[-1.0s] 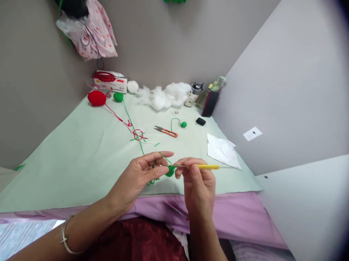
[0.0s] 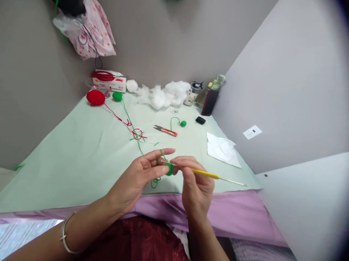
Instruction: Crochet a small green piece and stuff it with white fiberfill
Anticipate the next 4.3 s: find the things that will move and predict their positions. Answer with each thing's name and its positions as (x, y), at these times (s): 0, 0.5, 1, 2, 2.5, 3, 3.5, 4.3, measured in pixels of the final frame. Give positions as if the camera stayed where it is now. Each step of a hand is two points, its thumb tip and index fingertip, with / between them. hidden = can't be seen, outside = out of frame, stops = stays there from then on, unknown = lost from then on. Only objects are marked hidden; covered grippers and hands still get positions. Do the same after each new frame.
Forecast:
yellow-handled crochet hook: (205, 173) (207, 173) (210, 169) (201, 187) (212, 165) (261, 170) (243, 163) (224, 172)
small green crochet piece: (170, 169) (169, 168) (169, 171) (167, 166) (199, 175) (271, 174) (235, 167) (192, 172)
loose tangled green yarn strand: (155, 180) (144, 153) (144, 151) (159, 179) (147, 167) (125, 131) (134, 147) (132, 140)
left hand: (172, 164)/(173, 149) (172, 162)/(172, 149) (170, 164)/(172, 152) (172, 163)/(175, 153) (158, 153)/(153, 158) unknown
right hand: (186, 166)/(178, 166) (187, 166)/(179, 166) (194, 166)/(184, 167) (183, 172)/(176, 167) (207, 162)/(200, 165) (262, 169)/(271, 167) (239, 159)/(239, 159) (203, 164)/(196, 165)

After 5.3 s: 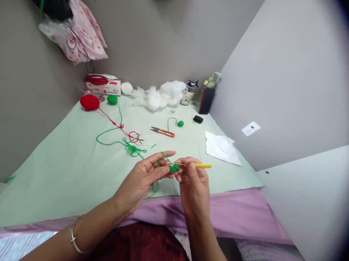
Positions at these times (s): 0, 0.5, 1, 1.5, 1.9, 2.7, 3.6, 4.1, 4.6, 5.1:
yellow-handled crochet hook: (200, 165) (215, 175) (202, 198) (186, 199) (208, 170) (217, 181) (193, 213) (202, 184) (205, 173) (209, 171)
right hand: (191, 162)/(183, 163) (195, 170)/(184, 169) (180, 178)/(174, 171) (179, 174)/(172, 168) (189, 165)/(182, 165) (196, 174)/(186, 171) (175, 185)/(168, 177) (179, 173)/(171, 168) (186, 166)/(179, 166) (191, 167)/(182, 167)

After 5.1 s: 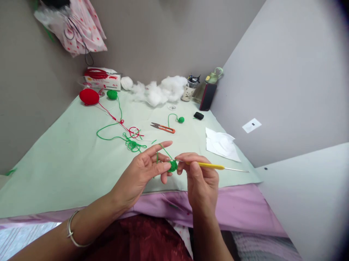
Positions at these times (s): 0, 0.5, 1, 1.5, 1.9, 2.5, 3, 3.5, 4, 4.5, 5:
yellow-handled crochet hook: (209, 165) (211, 163) (202, 197) (208, 173) (214, 168) (213, 163) (209, 183) (217, 176) (178, 200) (209, 169) (215, 176)
small green crochet piece: (172, 166) (172, 168) (171, 165) (172, 166) (169, 159) (170, 164) (164, 161) (164, 163) (167, 164) (171, 166) (167, 166)
left hand: (172, 162)/(173, 143) (173, 162)/(173, 146) (174, 164)/(171, 144) (175, 163)/(174, 145) (172, 155)/(174, 145) (171, 160)/(173, 147) (169, 156)/(172, 144) (166, 157)/(167, 141) (173, 160)/(173, 146) (170, 163)/(172, 149) (167, 165)/(169, 150)
right hand: (192, 161)/(183, 162) (197, 161)/(188, 163) (181, 175)/(172, 169) (183, 164)/(175, 162) (191, 162)/(184, 161) (196, 161)/(186, 162) (183, 170)/(174, 164) (193, 167)/(185, 166) (177, 172)/(167, 166) (188, 163)/(181, 162) (190, 169)/(180, 168)

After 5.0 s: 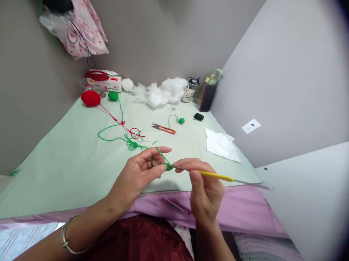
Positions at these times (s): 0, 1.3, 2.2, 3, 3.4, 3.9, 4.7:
yellow-handled crochet hook: (215, 175) (208, 168) (205, 196) (199, 187) (208, 169) (207, 166) (183, 206)
right hand: (191, 169)/(182, 169) (189, 163)/(181, 163) (181, 179)/(176, 170) (182, 171)/(176, 164) (187, 164)/(181, 163) (194, 162)/(186, 163) (174, 180)/(168, 173)

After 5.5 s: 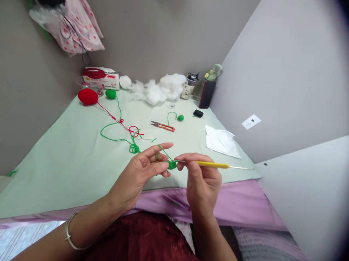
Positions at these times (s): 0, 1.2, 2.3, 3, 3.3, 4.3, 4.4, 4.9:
yellow-handled crochet hook: (211, 165) (184, 199) (187, 202) (215, 165) (207, 160) (211, 159) (213, 163) (182, 201)
right hand: (188, 161)/(183, 161) (176, 172)/(171, 165) (177, 173)/(169, 167) (191, 161)/(183, 160) (188, 159)/(180, 159) (195, 158)/(185, 162) (192, 161)/(183, 162) (175, 173)/(166, 168)

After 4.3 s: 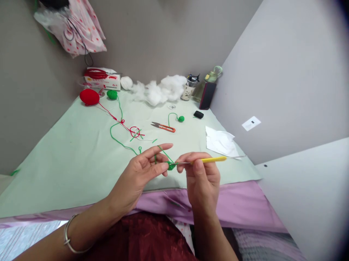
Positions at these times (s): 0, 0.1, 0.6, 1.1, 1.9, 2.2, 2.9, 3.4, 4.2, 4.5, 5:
yellow-handled crochet hook: (212, 159) (214, 164) (183, 201) (184, 192) (213, 165) (211, 182) (206, 171) (202, 169) (202, 167) (205, 160) (196, 198)
right hand: (196, 159)/(186, 162) (194, 161)/(184, 163) (176, 173)/(168, 168) (176, 168)/(169, 162) (194, 162)/(183, 161) (184, 172)/(175, 167) (180, 164)/(173, 161) (183, 161)/(176, 161) (184, 161)/(176, 162) (191, 158)/(182, 161) (174, 175)/(168, 168)

